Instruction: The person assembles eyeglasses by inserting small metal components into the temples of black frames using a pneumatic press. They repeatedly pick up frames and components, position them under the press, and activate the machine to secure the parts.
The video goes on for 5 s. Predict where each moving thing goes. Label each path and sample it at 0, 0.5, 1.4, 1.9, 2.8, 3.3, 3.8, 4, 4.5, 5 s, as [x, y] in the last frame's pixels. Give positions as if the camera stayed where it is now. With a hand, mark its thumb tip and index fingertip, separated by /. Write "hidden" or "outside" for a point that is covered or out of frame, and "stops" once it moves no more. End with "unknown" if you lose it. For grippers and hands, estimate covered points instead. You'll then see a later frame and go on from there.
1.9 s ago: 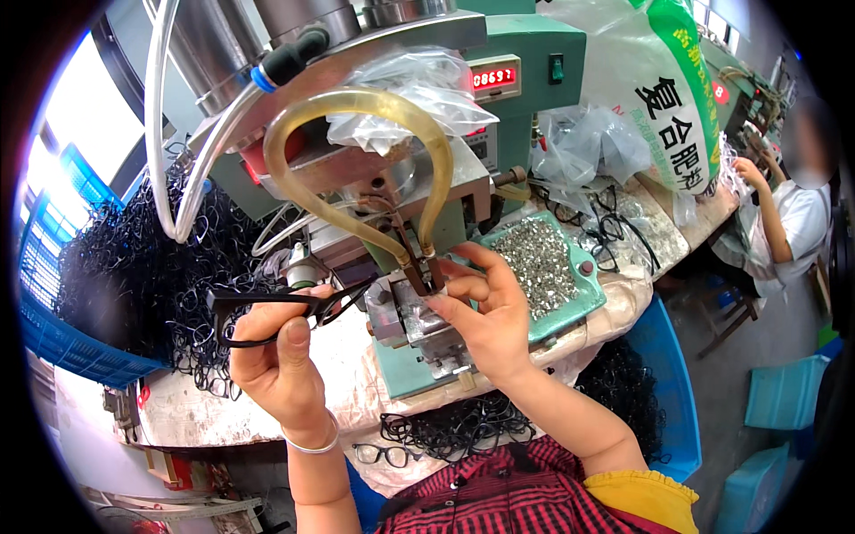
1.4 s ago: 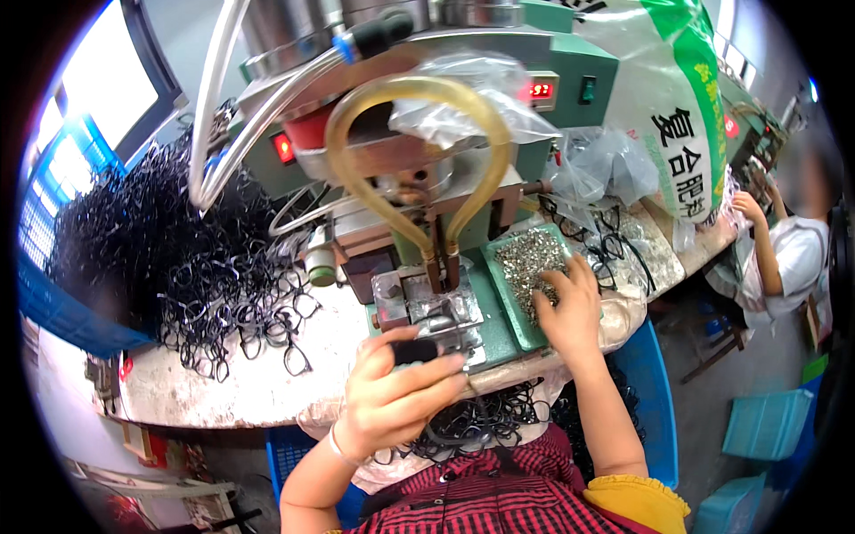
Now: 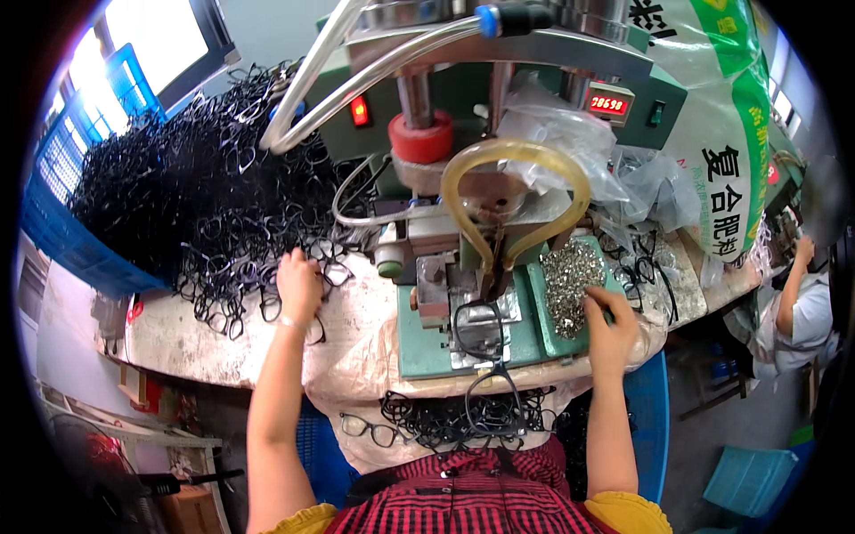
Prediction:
black eyeglass frame: [321, 275] [340, 271] [492, 367] [488, 368] [488, 368] [488, 368] hidden hidden hidden hidden
black eyeglass frame: hidden hidden hidden hidden [312, 333] [304, 299] [318, 277] [428, 387] [493, 366] [497, 366]
left hand: [315, 278]/[318, 273] [334, 260]/[335, 267] [488, 381]/[501, 371] [383, 385]/[394, 378] [299, 336]/[301, 330] [303, 285]/[307, 283] [312, 236]/[343, 236] [406, 347]/[424, 358] [500, 347]/[504, 368] [338, 412]/[370, 423]
right hand: [591, 303]/[595, 291] [509, 282]/[517, 261] [602, 283]/[609, 269] [544, 283]/[552, 269] [585, 280]/[585, 275] [511, 286]/[514, 278] [486, 298]/[509, 257] [520, 332]/[537, 287] [582, 287]/[590, 283] [588, 297]/[585, 288]

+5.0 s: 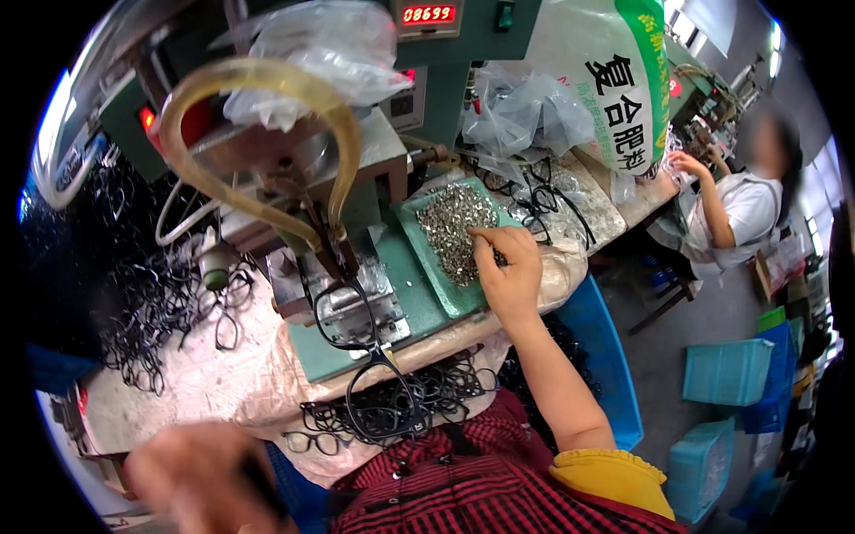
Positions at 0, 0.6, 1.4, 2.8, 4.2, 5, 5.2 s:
black eyeglass frame: hidden hidden [223, 280] [446, 323] hidden hidden hidden
black eyeglass frame: hidden hidden hidden hidden [123, 290] [369, 348] [373, 354]
left hand: [209, 446]/[247, 451] [264, 447]/[291, 446] [220, 290]/[219, 287] [151, 323]/[142, 325] [110, 258]/[139, 239] [383, 323]/[398, 342] [362, 357]/[405, 381]
right hand: [482, 243]/[476, 234] [464, 244]/[463, 233] [371, 263]/[387, 219] [491, 242]/[491, 235] [352, 269]/[374, 215] [502, 234]/[502, 228] [466, 220]/[465, 211]

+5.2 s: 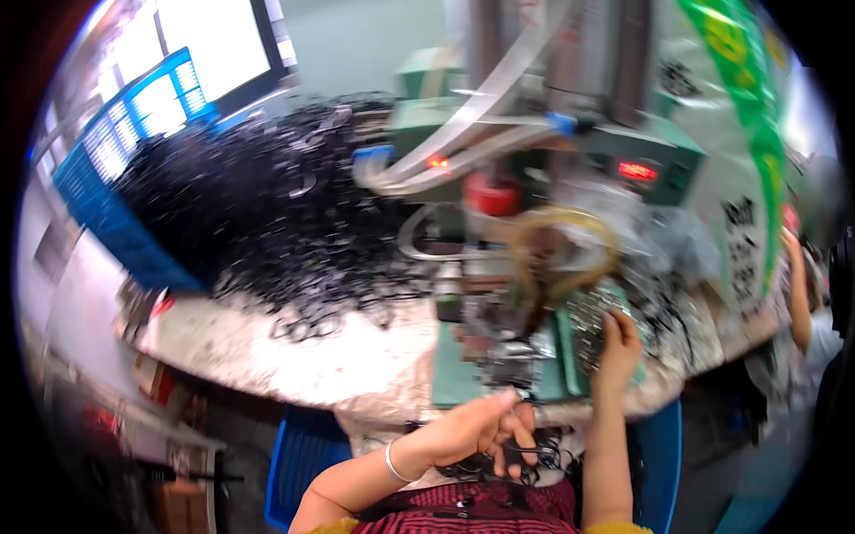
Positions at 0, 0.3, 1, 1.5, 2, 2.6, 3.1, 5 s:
black eyeglass frame: hidden hidden [343, 320] [388, 321] [527, 397] [523, 392] [523, 392] hidden
black eyeglass frame: hidden hidden hidden hidden hidden hidden [303, 332] [528, 393]
left hand: [510, 397]/[530, 427] [309, 328]/[308, 320] [354, 313]/[351, 319] [363, 317]/[373, 310] [520, 407]/[536, 405] [461, 432]/[470, 421] [319, 356]/[303, 350] [525, 440]/[533, 421]
right hand: [608, 320]/[609, 313] [612, 335]/[615, 325] [614, 376]/[614, 367] [540, 329]/[571, 290] [594, 338]/[602, 318] [620, 336]/[622, 326] [599, 322]/[601, 313] [602, 342]/[609, 337]

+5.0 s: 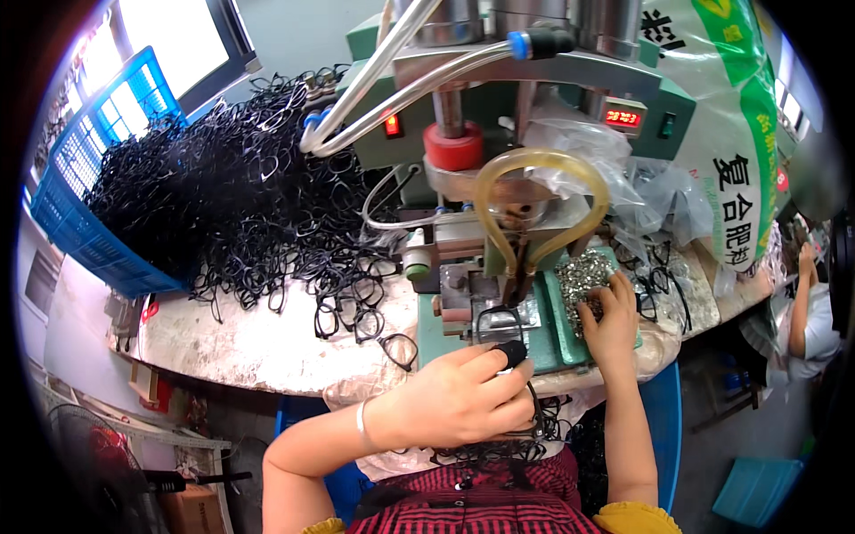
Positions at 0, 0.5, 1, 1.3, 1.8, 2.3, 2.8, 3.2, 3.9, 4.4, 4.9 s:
black eyeglass frame: hidden hidden [336, 326] [361, 326] [367, 254] [512, 367] [507, 370] [507, 370] [507, 370] hidden hidden
black eyeglass frame: hidden hidden hidden hidden hidden hidden hidden hidden [359, 315] [365, 312] [504, 367]
left hand: [512, 421]/[519, 401] [303, 324]/[304, 313] [341, 326]/[346, 326] [347, 304]/[353, 317] [369, 273]/[377, 264] [506, 383]/[521, 373] [339, 388]/[337, 379] [318, 269]/[326, 264] [353, 293]/[358, 308] [394, 301]/[419, 322] [521, 347]/[524, 370]
right hand: [587, 306]/[594, 300] [597, 300]/[598, 296] [620, 343]/[623, 335] [542, 290]/[543, 278] [515, 309]/[541, 262] [590, 314]/[595, 306] [631, 307]/[629, 298] [580, 279]/[581, 268] [521, 298]/[537, 272] [520, 328]/[546, 269] [596, 304]/[602, 298]

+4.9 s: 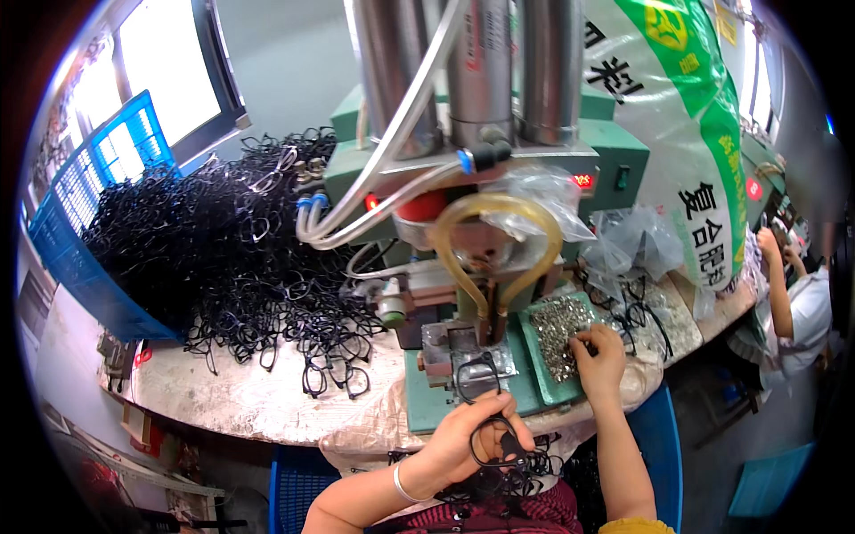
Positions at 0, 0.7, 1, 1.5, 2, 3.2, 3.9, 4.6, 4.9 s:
black eyeglass frame: hidden hidden hidden hidden [310, 335] [488, 416] [488, 416] hidden hidden
black eyeglass frame: hidden hidden hidden hidden hidden hidden hidden [371, 327] [490, 413]
left hand: [502, 391]/[506, 411] [358, 373]/[364, 366] [333, 322]/[332, 319] [336, 332]/[340, 326] [320, 328]/[322, 333] [321, 355]/[322, 349] [317, 291]/[322, 302] [375, 336]/[383, 334] [490, 425]/[499, 419]
right hand: [576, 346]/[581, 340] [560, 329]/[560, 320] [582, 344]/[582, 335] [528, 353]/[541, 320] [490, 352]/[506, 313] [571, 331]/[571, 324] [564, 371]/[563, 359] [493, 355]/[515, 313] [557, 348]/[561, 337]

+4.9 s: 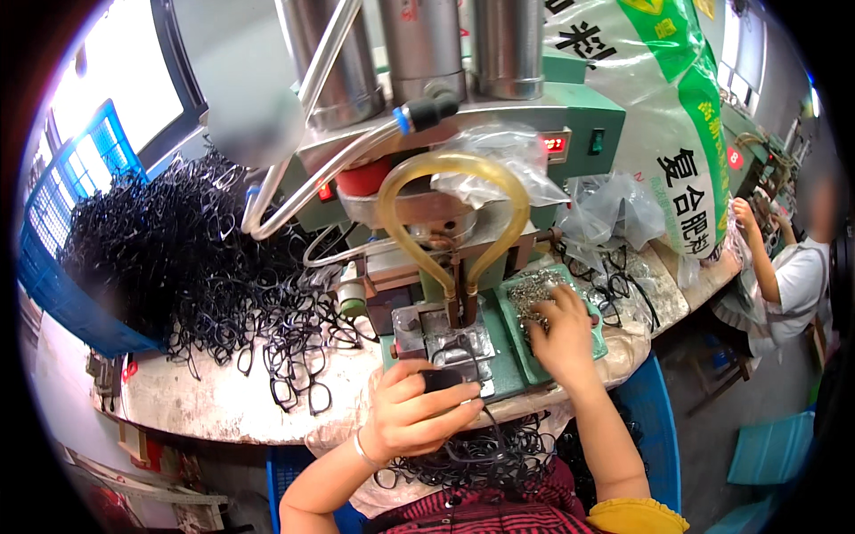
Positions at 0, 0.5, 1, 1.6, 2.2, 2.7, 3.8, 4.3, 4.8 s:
black eyeglass frame: hidden hidden [318, 374] [317, 345] [331, 317] [477, 392] [465, 399] [465, 399] hidden
black eyeglass frame: hidden hidden hidden hidden hidden hidden hidden [309, 347] [324, 310]
left hand: [470, 410]/[479, 404] [444, 419]/[435, 393] [325, 396]/[322, 374] [319, 324]/[319, 325] [357, 329]/[360, 315] [460, 410]/[485, 398] [307, 326]/[309, 309] [304, 332]/[309, 327] [330, 322]/[338, 315]
right hand: [536, 323]/[538, 310] [558, 312]/[557, 306] [543, 298]/[543, 292] [518, 328]/[518, 317] [463, 335]/[483, 289] [551, 322]/[555, 305] [570, 335]/[570, 325] [483, 322]/[489, 289] [462, 333]/[480, 289]

